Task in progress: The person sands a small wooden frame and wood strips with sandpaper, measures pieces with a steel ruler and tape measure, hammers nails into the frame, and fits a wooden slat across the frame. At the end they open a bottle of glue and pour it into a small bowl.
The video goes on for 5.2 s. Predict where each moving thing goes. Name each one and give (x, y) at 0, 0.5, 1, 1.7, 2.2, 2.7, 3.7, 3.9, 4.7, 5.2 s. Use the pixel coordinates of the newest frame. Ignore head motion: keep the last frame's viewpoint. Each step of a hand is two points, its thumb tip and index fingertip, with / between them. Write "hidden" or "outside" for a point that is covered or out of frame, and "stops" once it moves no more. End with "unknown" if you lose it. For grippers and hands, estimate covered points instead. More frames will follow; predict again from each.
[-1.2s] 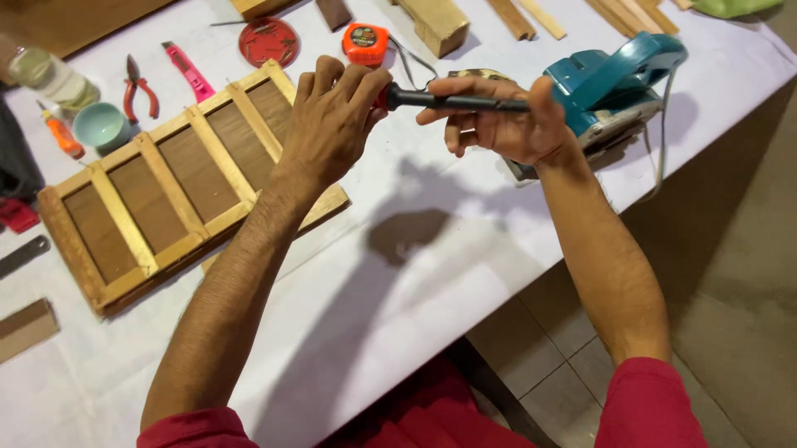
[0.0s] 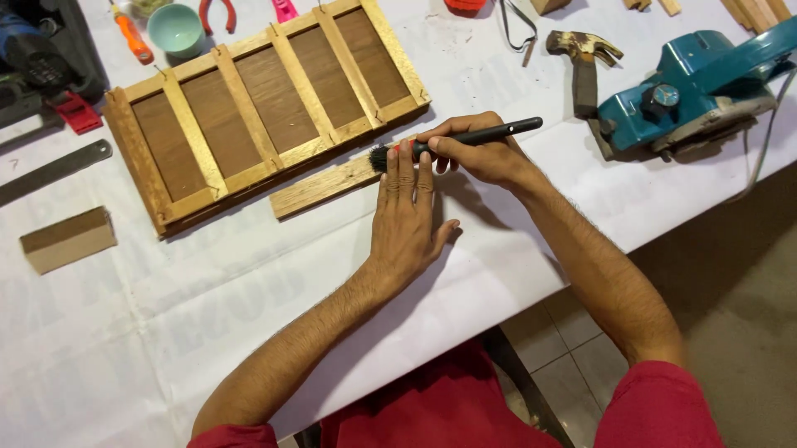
black brush with red collar: (456, 139) (424, 125) (398, 144) (520, 98) (541, 88) (534, 88) (528, 79) stops
light wooden slat: (351, 178) (344, 181) (358, 175) (357, 180) (357, 180) (357, 180) (344, 177) (319, 187) (278, 213) (298, 207)
left hand: (456, 223)/(421, 154) (423, 212)/(378, 148) (403, 226)/(357, 166) (502, 151)/(501, 84) (540, 124)/(533, 55) (539, 119)/(547, 49) (316, 219)/(304, 207) (269, 225)/(271, 217) (217, 246)/(177, 232) (54, 47)/(25, 34)
right hand: (433, 142)/(421, 140) (394, 130)/(384, 131) (372, 158)/(359, 149) (535, 111)/(515, 80) (545, 86)/(550, 70) (542, 83)/(545, 79) (392, 185)/(387, 174) (362, 189)/(354, 182) (298, 210)/(289, 197) (201, 46)/(201, 33)

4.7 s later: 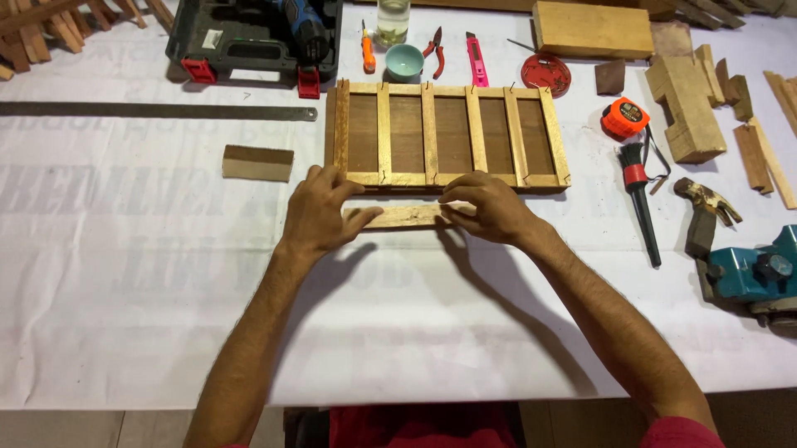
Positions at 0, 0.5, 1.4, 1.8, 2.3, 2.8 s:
clear glue bottle with yellow cap: (394, 17) (394, 17) (393, 10) outside (459, 14) (496, 126)
left hand: (379, 215)/(356, 193) (377, 57)/(365, 46) outside outside outside (558, 132)/(518, 99)
right hand: (446, 215)/(444, 203) (448, 88)/(452, 81) outside outside (467, 16)/outside (486, 165)/(494, 119)

